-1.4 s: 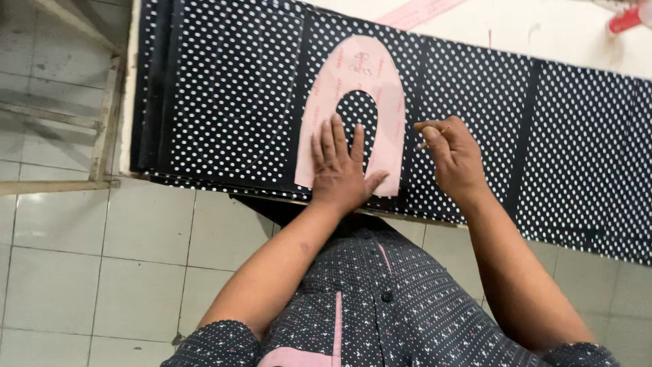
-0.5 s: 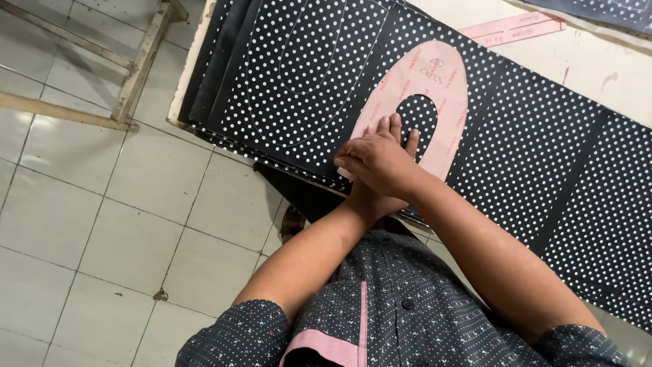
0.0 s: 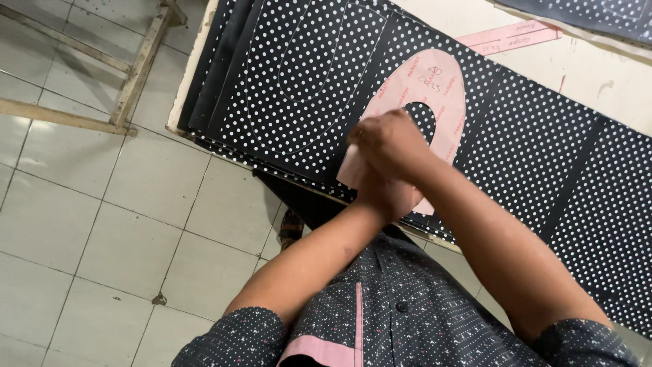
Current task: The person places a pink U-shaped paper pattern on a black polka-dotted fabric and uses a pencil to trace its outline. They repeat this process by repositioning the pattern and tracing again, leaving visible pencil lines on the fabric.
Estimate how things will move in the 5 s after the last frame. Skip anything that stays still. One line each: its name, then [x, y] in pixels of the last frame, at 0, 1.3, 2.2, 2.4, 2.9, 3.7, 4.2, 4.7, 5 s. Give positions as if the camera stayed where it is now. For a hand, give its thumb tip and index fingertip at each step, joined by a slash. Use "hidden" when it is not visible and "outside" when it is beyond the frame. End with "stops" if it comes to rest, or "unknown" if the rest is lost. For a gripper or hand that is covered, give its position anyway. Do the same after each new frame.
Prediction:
pink U-shaped paper pattern: [422, 96] [423, 72] [404, 77] [402, 64] [389, 41] [374, 32] [387, 32] [396, 47] [398, 55]
thin yellow pencil: [356, 138] [467, 120] [419, 206] [404, 193] [373, 167] [375, 125] [413, 65] [392, 54] [365, 104]
left hand: [430, 178]/[418, 137] [428, 174]/[444, 93] [405, 183]/[416, 101] [402, 172]/[414, 90] [376, 143]/[405, 70] [321, 76]/[331, 44] [323, 72]/[345, 39] [335, 86]/[351, 75] [320, 140]/[355, 77]
right hand: [361, 139]/[355, 142] [470, 122]/[472, 122] [421, 212]/[422, 207] [403, 199]/[403, 193] [377, 176]/[373, 168] [374, 122]/[379, 124] [416, 60]/[420, 61] [393, 54]/[396, 52] [369, 110]/[365, 106]

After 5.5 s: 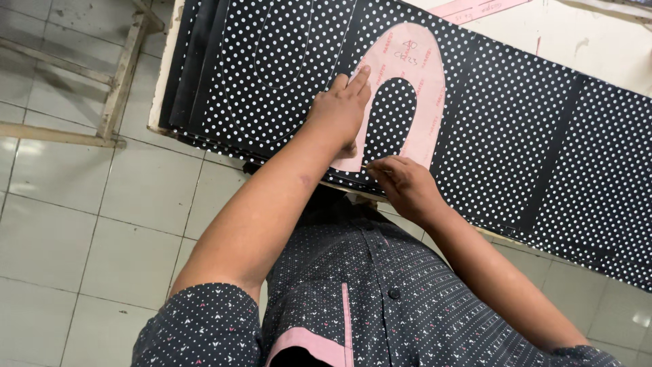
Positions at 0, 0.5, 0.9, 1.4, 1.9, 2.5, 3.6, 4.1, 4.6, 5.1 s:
pink U-shaped paper pattern: [400, 71] [397, 82] [407, 85] [401, 74] [376, 46] [494, 147] [439, 122] [436, 106] [433, 91] [447, 92]
thin yellow pencil: [369, 167] [365, 183] [350, 181] [333, 172] [418, 129] hidden [522, 81] [502, 100] [501, 91] [515, 93]
left hand: [346, 155]/[365, 87] [344, 164]/[363, 97] [355, 161]/[373, 94] [347, 154]/[365, 89] [322, 127]/[323, 82] [274, 85]/[273, 42] [350, 106]/[337, 75] [390, 103]/[389, 54] [386, 90]/[383, 44] [404, 91]/[402, 48]
right hand: [372, 175]/[371, 169] [369, 190]/[366, 183] [353, 189]/[349, 182] [339, 184]/[334, 176] [397, 127]/[409, 124] [580, 155]/[567, 142] [508, 79]/[521, 78] [480, 121]/[497, 91] [476, 107]/[495, 76] [489, 107]/[507, 77]

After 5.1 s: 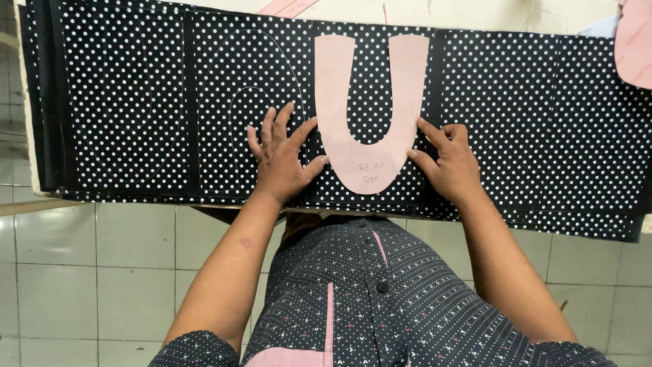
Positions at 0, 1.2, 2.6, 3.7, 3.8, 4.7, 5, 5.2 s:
pink U-shaped paper pattern: [368, 152] [353, 150] [356, 145] [347, 151] [348, 152] [357, 162] stops
thin yellow pencil: [431, 138] [413, 135] [416, 131] [405, 109] [406, 110] [417, 150] stops
left hand: [327, 163]/[316, 126] [317, 162]/[302, 126] [320, 158]/[308, 124] [302, 108]/[288, 103] [306, 109]/[290, 102] [317, 135]/[313, 106] [318, 136]/[313, 106] [318, 143]/[300, 109]
right hand: [410, 155]/[421, 123] [390, 157]/[406, 121] [399, 150]/[410, 119] [382, 121]/[409, 104] [384, 122]/[411, 104] [394, 172]/[411, 131] stops

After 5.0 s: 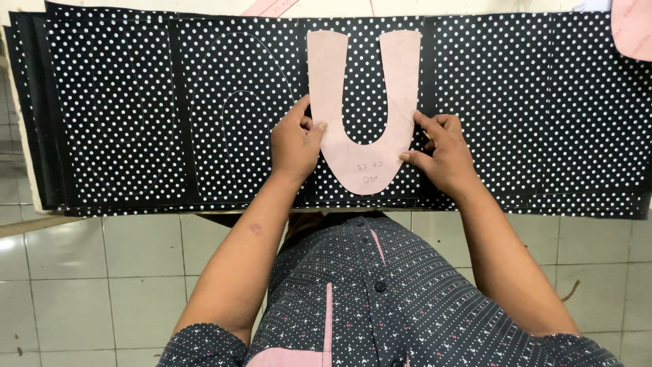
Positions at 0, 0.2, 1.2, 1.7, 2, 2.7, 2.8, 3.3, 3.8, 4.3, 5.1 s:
pink U-shaped paper pattern: [364, 152] [362, 153] [343, 153] [346, 158] [349, 159] [351, 161] [351, 161] [352, 163] [356, 164] [351, 168] [349, 174]
thin yellow pencil: [427, 135] [425, 135] [407, 137] [410, 141] [413, 141] [415, 142] [414, 142] [415, 143] [418, 142] [414, 147] [411, 152]
left hand: [322, 127]/[314, 97] [322, 135]/[301, 101] [308, 167]/[293, 126] [312, 171]/[297, 131] [314, 173]/[299, 130] [316, 173]/[304, 131] [316, 173]/[306, 135] [318, 176]/[308, 137] [321, 177]/[311, 138] [318, 181]/[308, 143] [317, 186]/[307, 149]
right hand: [402, 159]/[417, 115] [400, 161]/[415, 117] [380, 159]/[393, 115] [383, 165]/[397, 121] [386, 167]/[401, 123] [389, 168]/[404, 124] [389, 169]/[405, 122] [389, 170]/[404, 123] [393, 170]/[407, 124] [388, 175]/[402, 128] [387, 180]/[400, 136]

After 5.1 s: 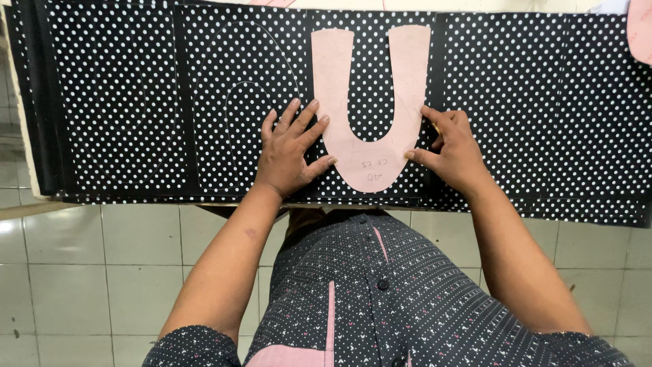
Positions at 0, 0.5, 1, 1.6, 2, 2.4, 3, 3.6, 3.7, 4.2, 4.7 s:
pink U-shaped paper pattern: [370, 149] [369, 151] [373, 150] [401, 160] [386, 140] [377, 133] [382, 126] [382, 121] [380, 119] [382, 117] [383, 112]
thin yellow pencil: [435, 127] [433, 130] [429, 120] [339, 128] [315, 68] [314, 3] outside [368, 13] [366, 45] [393, 95] [401, 52]
left hand: [336, 160]/[327, 122] [335, 160]/[327, 122] [335, 150]/[335, 138] [376, 169]/[370, 158] [360, 124]/[340, 107] [333, 148]/[333, 54] [341, 141]/[340, 43] [343, 139]/[346, 38] [345, 138]/[346, 35] [347, 99]/[342, 82] [366, 88]/[377, 67]
right hand: [409, 157]/[424, 110] [407, 158]/[422, 112] [409, 137]/[420, 112] [337, 132]/[339, 127] [314, 67]/[319, 69] [311, 1]/outside outside [369, 14]/[373, 12] [367, 46]/[371, 44] [391, 98]/[396, 99] [401, 47]/[406, 50]

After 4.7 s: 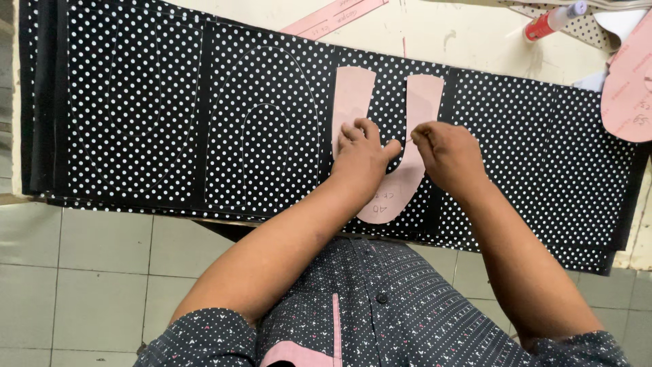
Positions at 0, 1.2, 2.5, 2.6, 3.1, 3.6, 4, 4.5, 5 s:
pink U-shaped paper pattern: [387, 180] [385, 178] [381, 175] [381, 174] [386, 165] [389, 167] [409, 174] [476, 206] [517, 139]
thin yellow pencil: [413, 138] [451, 74] [378, 216] [370, 210] [347, 147] hidden hidden hidden hidden
left hand: [375, 157]/[386, 140] [364, 150]/[418, 126] [365, 183]/[379, 119] [357, 177]/[365, 120] [351, 136]/[361, 99] [341, 143]/[333, 132] [386, 176]/[380, 156] [442, 215]/[449, 216] [459, 198]/[462, 161]
right hand: [413, 135]/[416, 136] [457, 68]/[458, 69] [379, 226]/[378, 220] [370, 219]/[372, 213] [350, 153]/[350, 150] [440, 177]/[433, 163] [438, 213]/[432, 188] [548, 230]/[505, 230] [542, 212]/[537, 201]

